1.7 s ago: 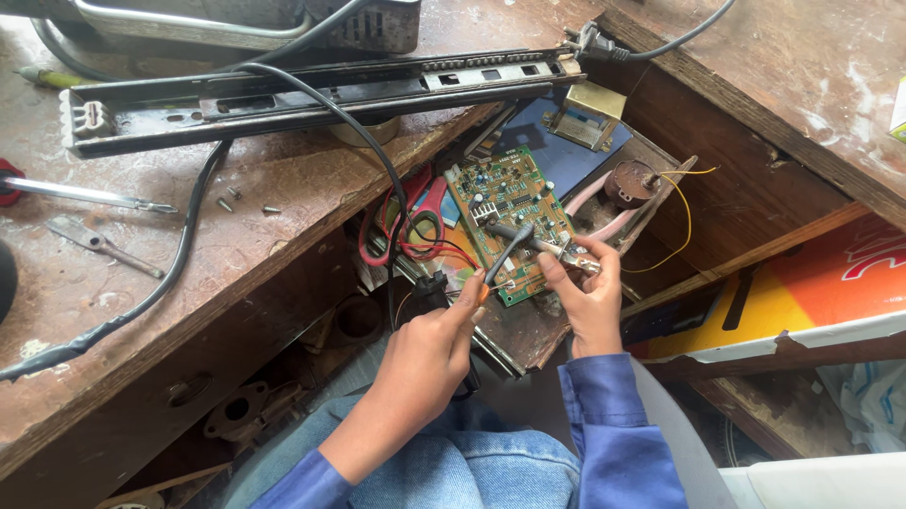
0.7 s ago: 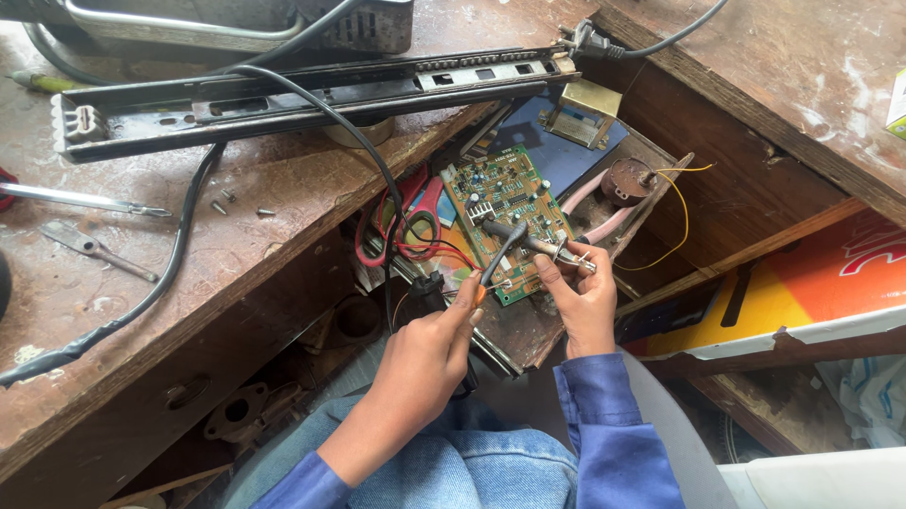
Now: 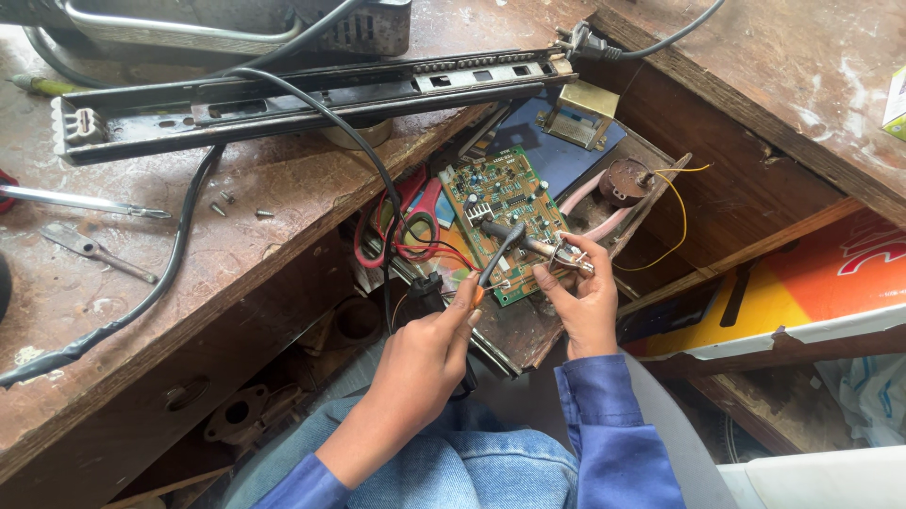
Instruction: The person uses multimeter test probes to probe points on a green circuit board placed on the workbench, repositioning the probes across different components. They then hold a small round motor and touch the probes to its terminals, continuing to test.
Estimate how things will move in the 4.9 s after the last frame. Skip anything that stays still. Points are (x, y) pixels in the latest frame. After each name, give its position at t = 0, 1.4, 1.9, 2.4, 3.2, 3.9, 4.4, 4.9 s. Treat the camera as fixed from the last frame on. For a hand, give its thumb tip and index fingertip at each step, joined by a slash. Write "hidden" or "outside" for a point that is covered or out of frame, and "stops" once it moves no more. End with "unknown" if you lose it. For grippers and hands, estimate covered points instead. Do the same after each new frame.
left hand: (474, 323)/(476, 275) (473, 327)/(482, 275) (465, 317)/(466, 272) (475, 331)/(483, 276) (476, 326)/(475, 274) (476, 327)/(482, 274) (469, 314)/(470, 264) (475, 297)/(477, 257)
right hand: (534, 272)/(563, 236) (545, 261)/(563, 243) (549, 258)/(560, 243) (548, 258)/(562, 242) (548, 262)/(565, 243) (545, 262)/(563, 242) (551, 252)/(559, 245) (550, 248)/(553, 234)

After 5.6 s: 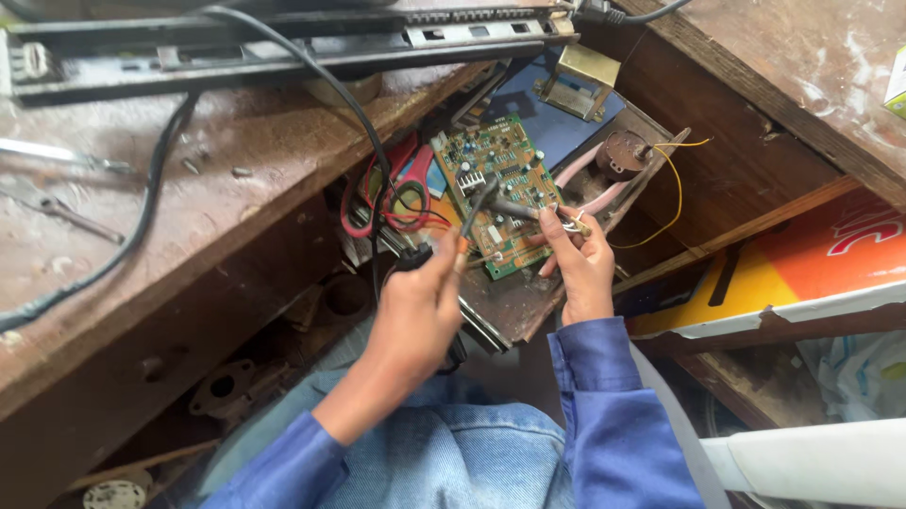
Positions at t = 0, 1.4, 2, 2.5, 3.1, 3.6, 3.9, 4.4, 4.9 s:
orange and grey toothbrush: (466, 228) (467, 234) (468, 231) (489, 245) (473, 237) (498, 243) (490, 241) (470, 229) (494, 186)
left hand: (460, 271)/(462, 235) (462, 277)/(459, 236) (461, 276)/(459, 239) (478, 291)/(481, 243) (464, 281)/(464, 239) (481, 290)/(485, 243) (478, 288)/(480, 239) (465, 273)/(462, 234) (461, 241)/(457, 181)
right hand: (547, 219)/(551, 209) (548, 219)/(550, 230) (552, 212)/(543, 234) (556, 212)/(542, 232) (542, 237)/(564, 205) (548, 217)/(554, 231) (550, 216)/(553, 237) (554, 212)/(551, 238) (567, 211)/(541, 234)

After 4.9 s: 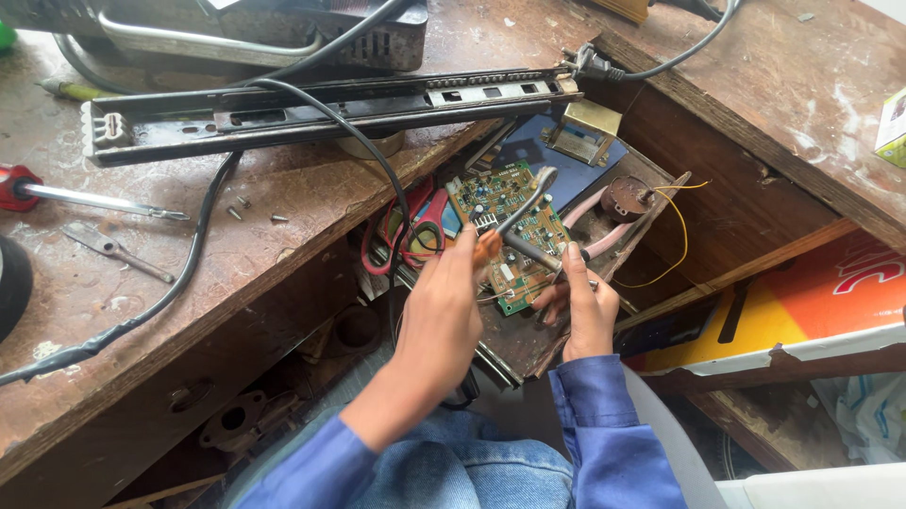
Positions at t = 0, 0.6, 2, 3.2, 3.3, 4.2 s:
orange and grey toothbrush: (504, 228) (533, 195) (713, 176) (634, 218) (609, 205) (500, 278)
metal soldering iron barrel with white wires: (541, 256) (523, 208) stops
small round motor with yellow wires: (626, 199) (626, 199) hidden hidden hidden (566, 277)
left hand: (472, 279)/(468, 223) (501, 222)/(537, 182) (649, 199)/(669, 177) (579, 274)/(579, 253) (578, 267)/(569, 252) (487, 312)/(469, 311)
right hand: (574, 250)/(549, 272) (602, 251)/(578, 258) (564, 294)/(569, 263) (598, 266)/(570, 246) (602, 267)/(573, 248) (622, 266)/(572, 254)

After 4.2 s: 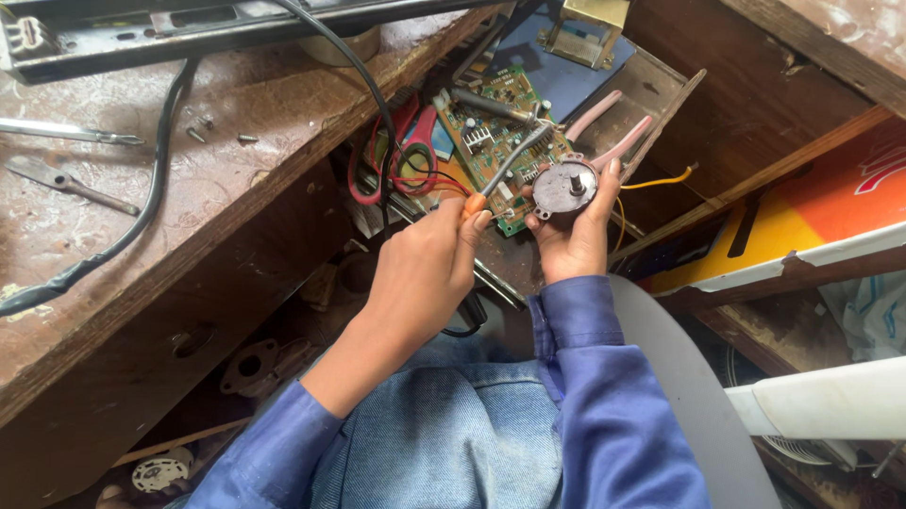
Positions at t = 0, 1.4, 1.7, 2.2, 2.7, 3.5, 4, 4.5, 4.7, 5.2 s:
orange and grey toothbrush: (493, 184) (549, 247) (555, 253) (535, 216) (545, 244) (559, 250) (546, 255) (529, 244) (546, 240) (570, 235)
left hand: (481, 219)/(463, 222) (535, 305)/(536, 241) (537, 318)/(537, 248) (525, 294)/(525, 239) (527, 304)/(529, 242) (531, 311)/(533, 246) (513, 309)/(516, 243) (517, 312)/(522, 246) (525, 328)/(532, 260) (524, 307)/(558, 234)
right hand: (621, 168)/(569, 162) (602, 181)/(570, 174) (602, 176)/(569, 170) (605, 179)/(570, 172) (601, 179)/(560, 177) (603, 175)/(569, 170) (603, 175)/(564, 175) (599, 179)/(561, 175) (598, 181)/(562, 177) (605, 183)/(562, 177)

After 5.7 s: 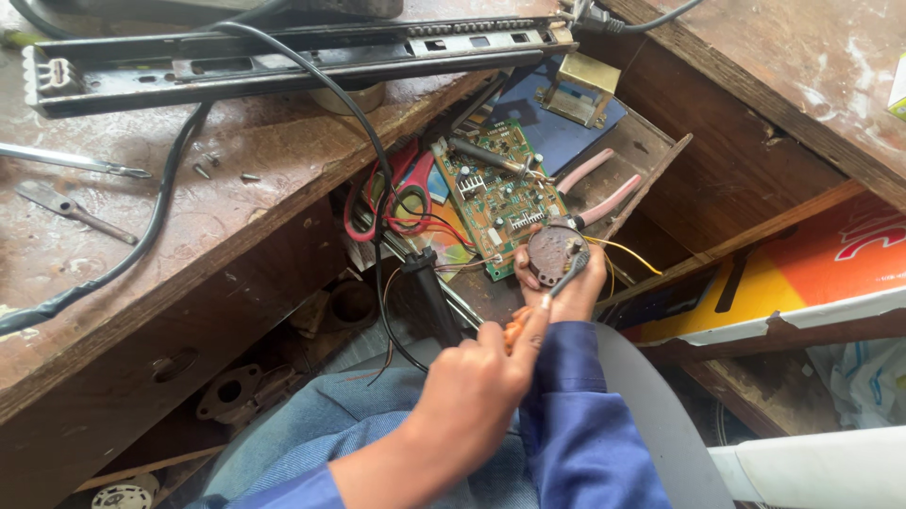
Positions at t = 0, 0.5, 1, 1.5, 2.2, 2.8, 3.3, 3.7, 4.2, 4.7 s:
orange and grey toothbrush: (551, 294) (570, 280) (515, 258) (503, 250) (526, 260) (527, 255) (508, 246) (504, 233) stops
left hand: (501, 368)/(532, 301) (531, 337)/(558, 277) (501, 281)/(504, 261) (486, 275)/(492, 255) (486, 321)/(526, 267) (487, 314)/(522, 256) (478, 311)/(504, 238) (483, 291)/(492, 236) (486, 281)/(478, 239) (488, 285)/(480, 240)

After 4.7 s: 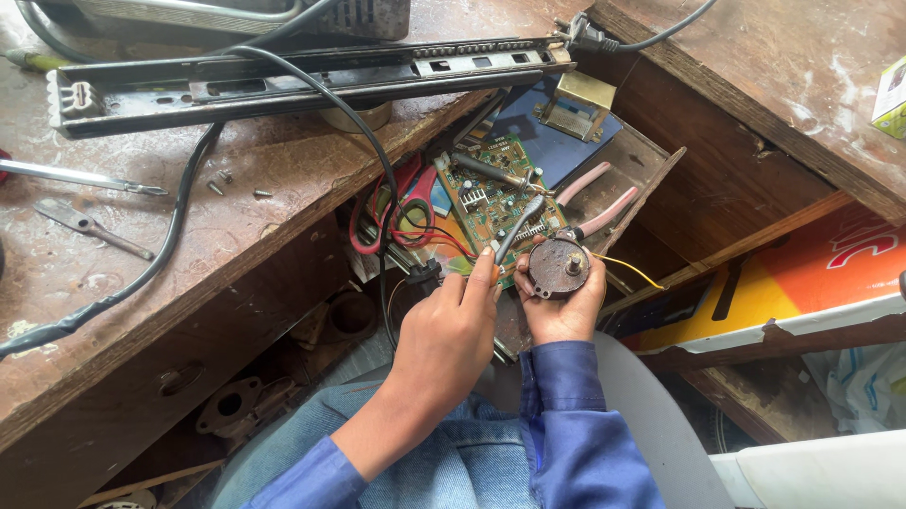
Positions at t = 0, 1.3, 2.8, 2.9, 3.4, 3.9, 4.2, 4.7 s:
orange and grey toothbrush: (503, 247) (493, 254) (507, 259) (509, 261) (502, 252) (526, 283) (520, 279) (533, 299)
small round motor with yellow wires: (558, 266) (557, 265) (554, 269) (557, 267) (577, 260) (559, 252) (555, 250) (565, 250)
left hand: (493, 296)/(485, 252) (483, 295)/(481, 254) (471, 321)/(498, 264) (479, 317)/(493, 264) (490, 305)/(491, 260) (492, 333)/(514, 289) (494, 330)/(511, 288) (500, 340)/(515, 300)
right hand: (588, 248)/(547, 238) (588, 249)/(550, 239) (587, 247)/(543, 235) (591, 248)/(548, 236) (613, 260)/(586, 230) (590, 266)/(575, 232) (579, 256)/(578, 244) (603, 252)/(588, 239)

